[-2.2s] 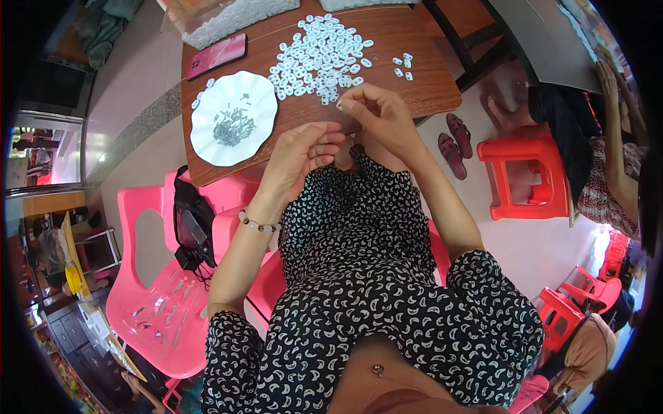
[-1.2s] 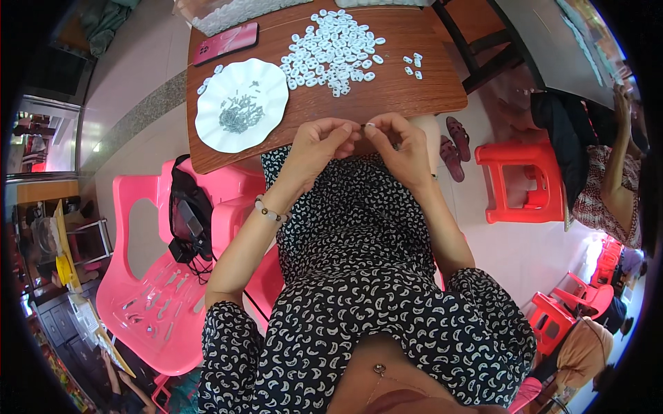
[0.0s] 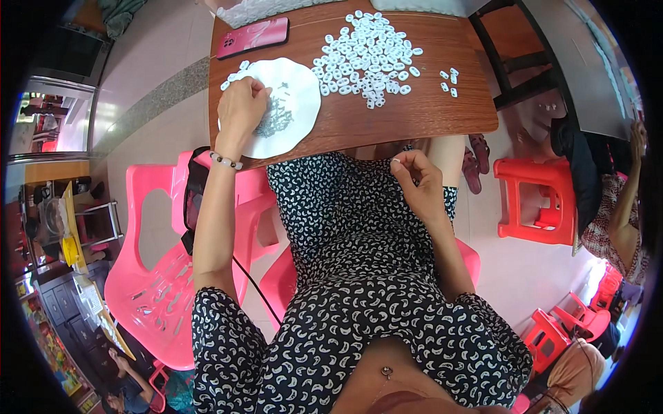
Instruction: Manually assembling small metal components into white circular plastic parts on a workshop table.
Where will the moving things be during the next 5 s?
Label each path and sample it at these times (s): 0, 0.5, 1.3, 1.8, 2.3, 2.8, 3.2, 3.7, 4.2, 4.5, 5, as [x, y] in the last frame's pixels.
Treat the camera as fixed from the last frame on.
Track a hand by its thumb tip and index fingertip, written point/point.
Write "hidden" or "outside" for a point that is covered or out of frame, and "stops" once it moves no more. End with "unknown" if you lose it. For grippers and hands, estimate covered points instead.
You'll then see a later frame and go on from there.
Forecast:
small white two-hole plastic insert: [396, 160] [394, 150] hidden hidden hidden [386, 172] [391, 171] [389, 172] [389, 172] [389, 170] [390, 161]
small metal pin: hidden hidden hidden hidden hidden hidden [383, 175] [384, 174] [386, 173] [386, 172] [385, 161]
left hand: [266, 91]/[259, 95] [343, 127]/[345, 130] [372, 159]/[370, 156] [372, 164]/[378, 170] [367, 167]/[373, 173] [373, 170]/[379, 173] [371, 166]/[376, 168] unknown
right hand: [395, 163]/[396, 164] [394, 154]/[391, 146] [378, 177]/[378, 168] [389, 172]/[391, 167] [386, 181]/[384, 172] [389, 176]/[384, 177] [397, 173]/[394, 179] [394, 174]/[396, 181] [393, 174]/[394, 181] [394, 171]/[395, 178] [394, 162]/[392, 169]

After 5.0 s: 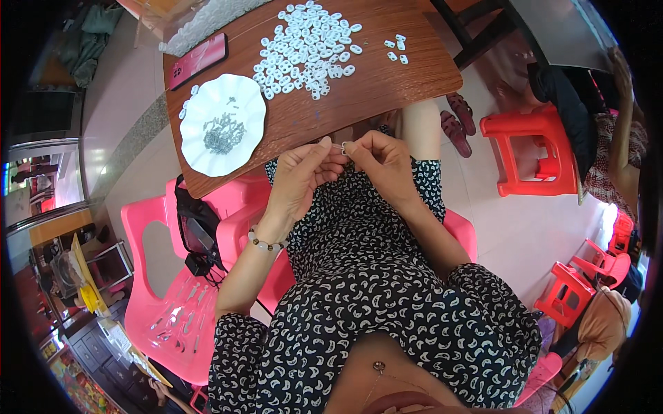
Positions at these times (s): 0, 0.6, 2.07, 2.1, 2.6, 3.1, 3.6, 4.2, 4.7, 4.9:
small white two-hole plastic insert: [346, 148] [348, 150] [348, 145] [349, 145] [367, 126] [393, 125] [373, 104] [348, 127] [350, 137] [350, 136]
small metal pin: [341, 149] hidden [344, 147] [345, 147] [359, 125] [384, 123] [366, 100] [353, 120] [343, 136] [342, 135]
white oval plastic shell: hidden hidden hidden hidden hidden [347, 67] [343, 80] [335, 107] [328, 130] [326, 130]
left hand: [324, 142]/[340, 151] [337, 147]/[345, 151] [334, 141]/[343, 145] [335, 141]/[344, 145] [333, 119]/[341, 120] [351, 69]/[344, 61] [333, 82]/[338, 75] [341, 136]/[346, 130] [318, 128]/[330, 130] [318, 129]/[329, 129]
right hand: [350, 147]/[351, 155] [352, 152]/[356, 159] [352, 146]/[354, 153] [352, 146]/[355, 153] [371, 126]/[370, 135] [397, 126]/[392, 133] [383, 105]/[374, 110] [357, 123]/[353, 134] [354, 137]/[359, 146] [354, 136]/[359, 147]

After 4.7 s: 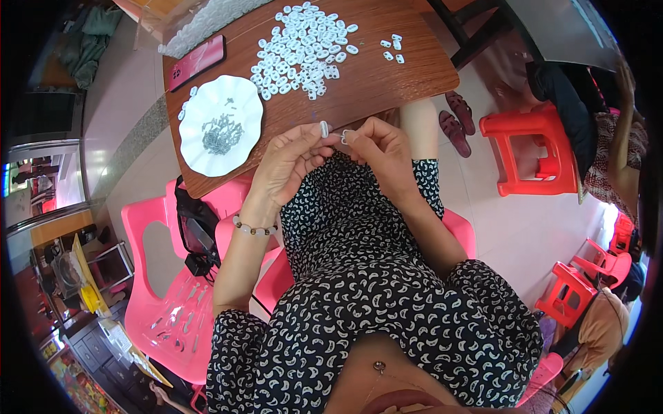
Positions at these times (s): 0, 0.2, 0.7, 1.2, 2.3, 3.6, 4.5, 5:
small white two-hole plastic insert: [346, 137] [346, 135] [346, 137] [342, 140] [359, 151] [367, 157] [366, 168] [378, 178]
white oval plastic shell: [324, 129] [322, 130] [329, 134] [336, 139] [354, 147] [362, 155] [365, 165] [377, 176]
left hand: [315, 128]/[327, 129] [314, 128]/[326, 129] [319, 132]/[331, 134] [331, 139]/[337, 136] [344, 144]/[352, 142] [350, 152]/[360, 160] [356, 159]/[364, 167] [364, 173]/[374, 175]
right hand: [350, 136]/[355, 146] [349, 135]/[355, 146] [350, 137]/[355, 148] [347, 142]/[353, 150] [362, 158]/[359, 138] [363, 176]/[350, 140] [358, 183]/[349, 149] [365, 191]/[355, 161]

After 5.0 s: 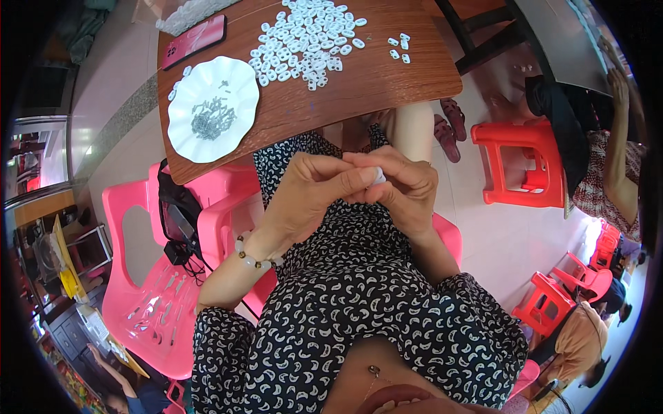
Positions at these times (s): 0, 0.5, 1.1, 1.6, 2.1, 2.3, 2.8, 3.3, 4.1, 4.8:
small white two-hole plastic insert: [378, 177] [364, 127] [351, 117] [356, 114] [357, 78] outside hidden hidden hidden hidden
white oval plastic shell: [377, 175] [363, 126] [351, 116] [356, 114] [357, 78] outside hidden hidden hidden hidden
left hand: [365, 171]/[374, 174] [349, 120]/[362, 135] [335, 109]/[351, 127] [339, 107]/[355, 124] [325, 107]/[343, 123] [306, 120]/[321, 133] [295, 124]/[309, 137] [310, 134]/[321, 138] [277, 128]/[283, 124] [228, 89]/[223, 87]
right hand: [363, 190]/[356, 157] [363, 139]/[346, 114] [362, 118]/[336, 100] [362, 120]/[343, 99] [361, 80]/[349, 66] outside outside [334, 82]/[332, 76] [335, 84]/[336, 75] [338, 83]/[337, 73]

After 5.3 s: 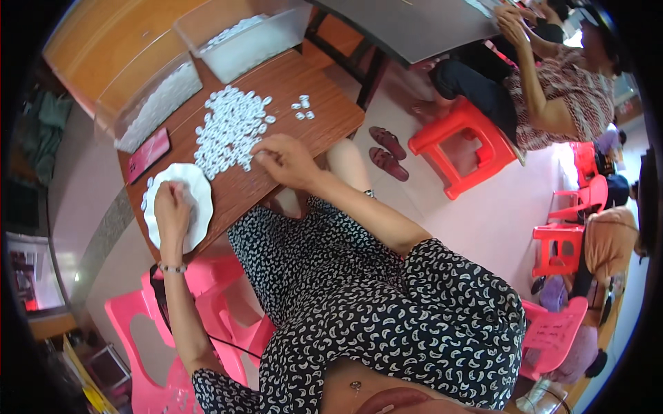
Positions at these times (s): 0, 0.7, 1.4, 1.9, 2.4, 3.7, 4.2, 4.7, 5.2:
small white two-hole plastic insert: [252, 155] [239, 195] [263, 184] [278, 177] [278, 189] [279, 200] [285, 199] [283, 190] [279, 197]
left hand: [180, 187]/[180, 190] [231, 192]/[241, 201] [250, 186]/[258, 190] [260, 196]/[270, 198] [267, 203]/[271, 204] [273, 204]/[275, 207] [279, 203]/[282, 206] [263, 195]/[275, 199] [270, 196]/[275, 202]
right hand: [261, 157]/[257, 154] [243, 199]/[240, 193] [262, 190]/[261, 182] [282, 179]/[277, 175] [284, 192]/[284, 197] [286, 203]/[289, 205] [290, 202]/[294, 207] [288, 193]/[293, 199] [282, 200]/[288, 204]

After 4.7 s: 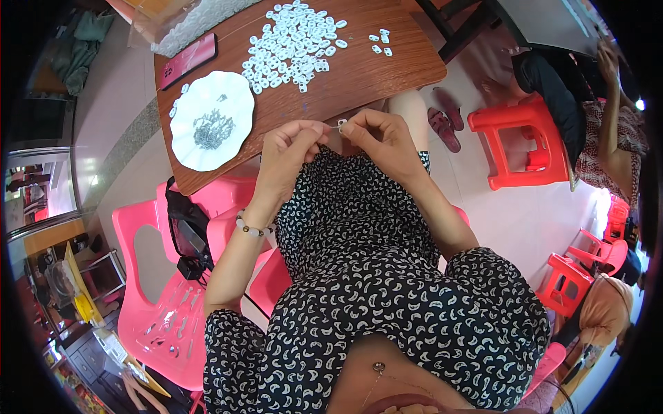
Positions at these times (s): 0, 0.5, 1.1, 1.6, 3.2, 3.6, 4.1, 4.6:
small white two-hole plastic insert: [342, 124] [335, 130] [341, 125] [344, 124] [358, 114] [357, 100] [357, 114] [360, 117]
small metal pin: [334, 127] hidden hidden [337, 125] [350, 112] [350, 98] [348, 114] [352, 117]
white oval plastic shell: hidden hidden hidden hidden [302, 63] [316, 80] [333, 103] [351, 129]
left hand: [318, 123]/[329, 131] [326, 127]/[328, 135] [323, 122]/[334, 129] [311, 120]/[317, 112] [292, 62]/[296, 57] [345, 118]/[349, 111] [354, 131]/[362, 127] [343, 130]/[353, 127]
right hand: [347, 128]/[349, 137] [339, 134]/[343, 141] [346, 129]/[347, 138] [349, 129]/[353, 136] [363, 119]/[362, 129] [366, 104]/[359, 112] [363, 118]/[358, 128] [367, 121]/[362, 130]

